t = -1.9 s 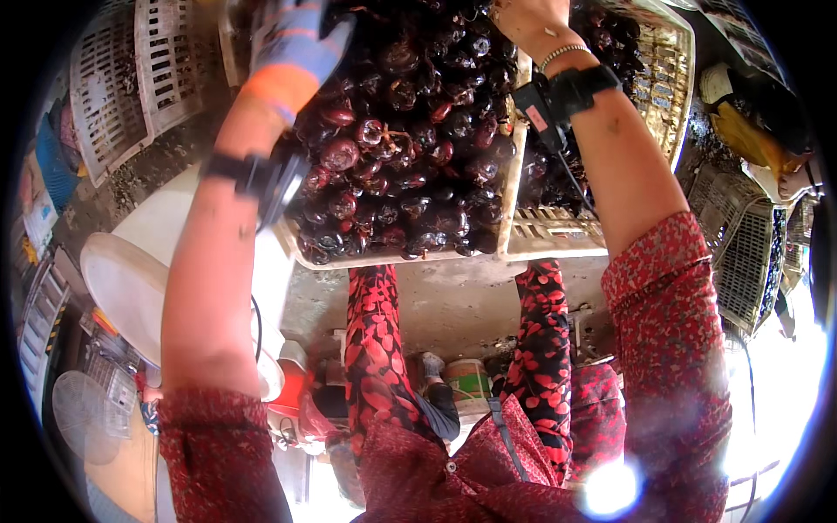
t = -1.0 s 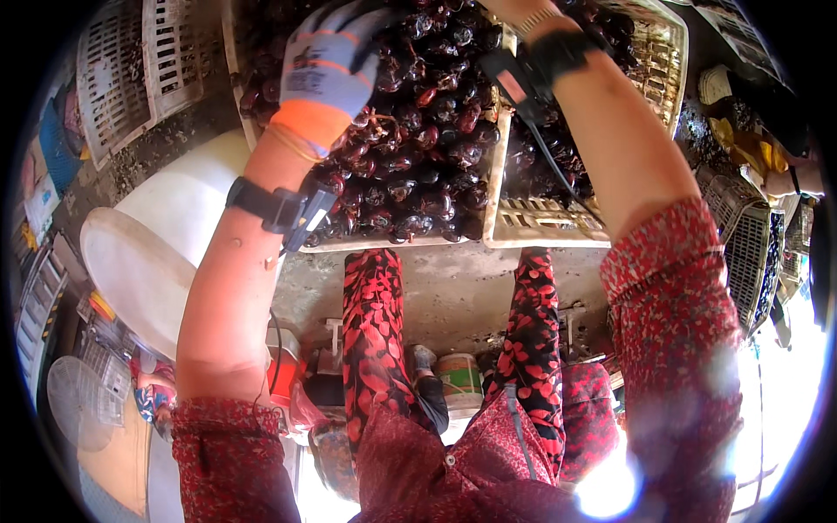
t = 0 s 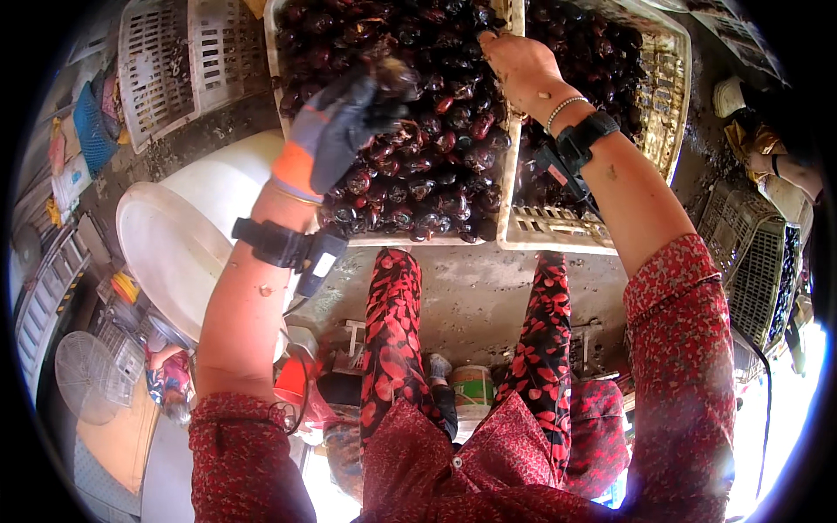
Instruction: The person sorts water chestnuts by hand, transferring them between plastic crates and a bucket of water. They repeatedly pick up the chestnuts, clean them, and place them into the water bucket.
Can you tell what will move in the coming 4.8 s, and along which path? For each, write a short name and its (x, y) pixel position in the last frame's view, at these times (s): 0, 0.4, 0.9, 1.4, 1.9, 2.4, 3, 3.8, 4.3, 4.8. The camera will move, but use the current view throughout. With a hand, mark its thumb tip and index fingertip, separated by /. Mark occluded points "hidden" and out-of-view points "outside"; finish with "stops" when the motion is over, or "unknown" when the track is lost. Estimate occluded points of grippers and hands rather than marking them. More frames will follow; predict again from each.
left hand: (362, 77)/(384, 63) (257, 87)/(254, 62) (364, 73)/(351, 40) (412, 160)/(409, 118) (486, 177)/(498, 150) (434, 166)/(455, 144) (485, 235)/(498, 214) (413, 212)/(429, 194) (392, 279)/(385, 266) (376, 254)/(367, 233)
right hand: (507, 63)/(488, 41) (503, 63)/(490, 47) (493, 27)/(480, 30) (502, 46)/(487, 38) (494, 225)/(500, 187) (453, 240)/(454, 214) (478, 266)/(492, 251) (438, 245)/(435, 226) (424, 265)/(419, 257) (422, 253)/(412, 248)

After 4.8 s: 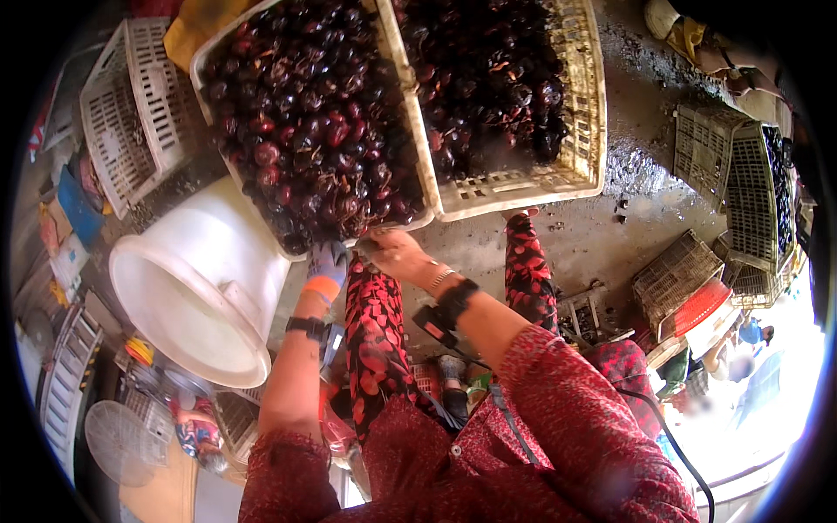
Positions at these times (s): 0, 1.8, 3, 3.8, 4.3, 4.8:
left hand: (342, 258)/(330, 239) (542, 32)/(535, 24) (513, 108)/(516, 98) (503, 20)/(485, 1) (503, 97)/(506, 85) (562, 78)/(552, 46)
right hand: (377, 245)/(368, 242) (547, 152)/(540, 147) (509, 138)/(522, 116) (532, 120)/(534, 116) (506, 150)/(522, 140) (534, 127)/(535, 128)

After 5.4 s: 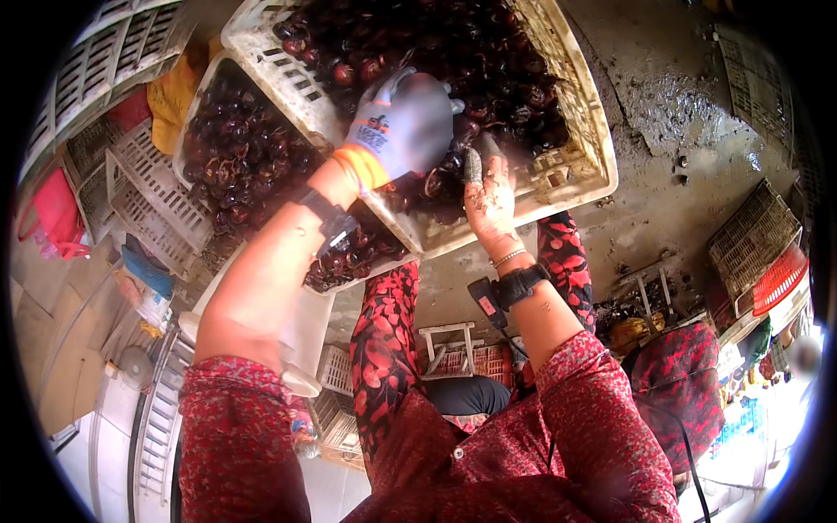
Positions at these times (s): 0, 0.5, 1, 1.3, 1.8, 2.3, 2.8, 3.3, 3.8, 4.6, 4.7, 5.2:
handful of dark water chestnuts: hidden hidden hidden hidden (430, 161) (431, 160) (358, 209) (260, 233) hidden hidden hidden hidden
left hand: (443, 134)/(457, 109) (391, 51)/(371, 37) (414, 76)/(382, 59) (423, 94)/(390, 72) (453, 117)/(426, 93) (449, 121)/(432, 102) (373, 179)/(374, 159) (257, 211)/(255, 199) (235, 168)/(227, 153) (154, 226)/(138, 208) (163, 227)/(143, 206) (265, 178)/(270, 158)
right hand: (470, 160)/(481, 134) (476, 151)/(489, 155) (445, 176)/(476, 158) (469, 159)/(477, 169) (472, 159)/(456, 156) (467, 159)/(461, 146) (322, 219)/(361, 191) (267, 256)/(261, 219) (276, 261)/(263, 244) (358, 250)/(344, 237) (350, 253)/(347, 239) (358, 257)/(354, 242)

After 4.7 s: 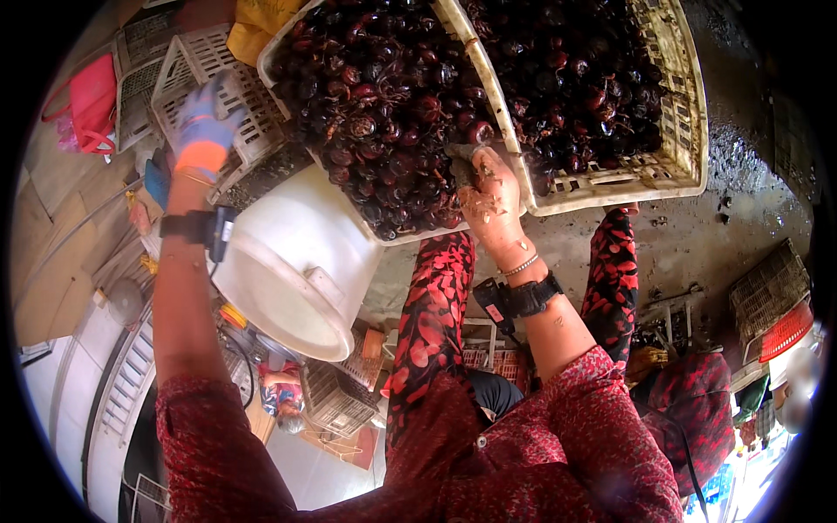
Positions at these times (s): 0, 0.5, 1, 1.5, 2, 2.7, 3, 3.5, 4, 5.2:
bunch of brown chestnut husks and stems: hidden hidden hidden (350, 148) (366, 160) (322, 182) (327, 154) (333, 118) (326, 83) hidden
left hand: (238, 105)/(222, 74) (383, 89)/(394, 73) (348, 104)/(347, 92) (354, 159)/(347, 147) (358, 173)/(357, 160) (323, 182)/(317, 167) (347, 128)/(342, 90) (333, 125)/(325, 106) (321, 82)/(313, 63) (199, 178)/(207, 173)
right hand: (465, 187)/(470, 169) (476, 192)/(481, 174) (425, 172)/(448, 125) (389, 148)/(388, 125) (412, 111)/(407, 114) (438, 121)/(439, 117) (443, 137)/(450, 126) (400, 160)/(409, 130) (399, 69)/(410, 49) (305, 141)/(288, 138)

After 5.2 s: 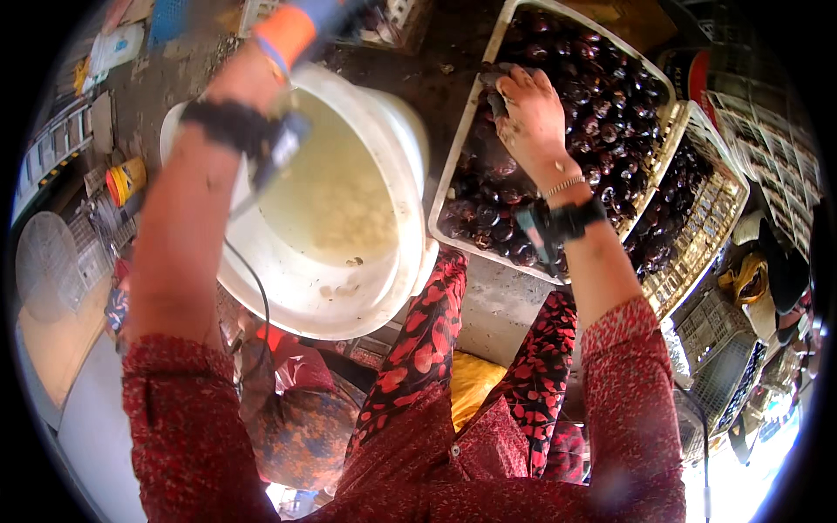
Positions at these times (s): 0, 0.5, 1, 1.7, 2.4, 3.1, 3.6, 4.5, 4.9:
left hand: (391, 3)/(384, 7) (369, 14)/(382, 3) (479, 252)/(500, 219) (593, 175)/(613, 148) (672, 218)/(674, 199) (657, 216)/(647, 206) (641, 212)/(645, 202) (636, 208)/(628, 200) (638, 224)/(628, 214)
right hand: (510, 110)/(498, 88) (496, 100)/(487, 82) (584, 169)/(590, 149) (615, 300)/(619, 293) (643, 247)/(630, 257) (649, 240)/(643, 242) (634, 238)/(644, 242) (632, 246)/(633, 239) (634, 252)/(630, 243)

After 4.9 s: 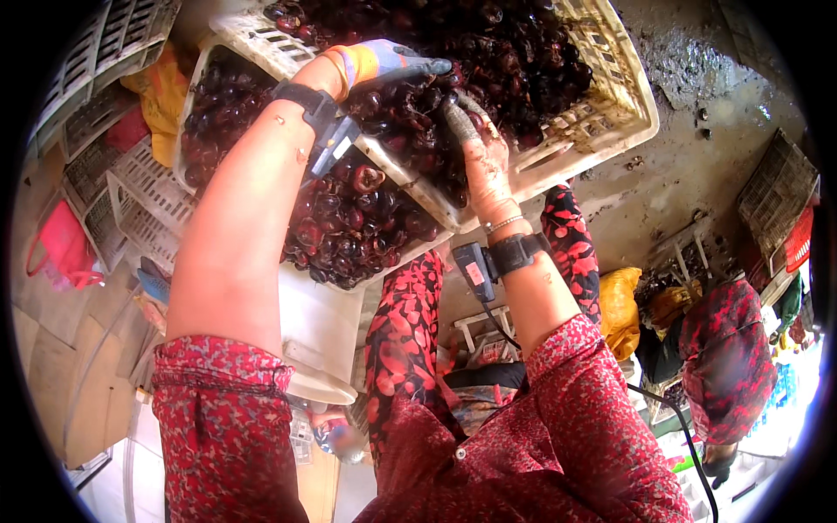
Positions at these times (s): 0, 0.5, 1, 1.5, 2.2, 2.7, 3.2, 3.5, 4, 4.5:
handful of dark water chestnuts: (409, 105) (393, 120) (288, 180) (247, 180) hidden hidden hidden hidden hidden hidden
left hand: (436, 72)/(433, 71) (427, 93)/(434, 90) (292, 142)/(311, 120) (232, 149)/(231, 129) (231, 155)/(191, 135) (243, 173)/(229, 146) (249, 207)/(238, 186) (219, 216)/(236, 192) (220, 151)/(205, 125) (156, 242)/(164, 227)
right hand: (452, 116)/(458, 100) (414, 129)/(435, 99) (273, 211)/(295, 159) (250, 213)/(262, 173) (318, 170)/(303, 149) (275, 93)/(271, 79) (259, 72)/(257, 70) (246, 225)/(238, 218) (361, 254)/(354, 246) (399, 158)/(395, 152)

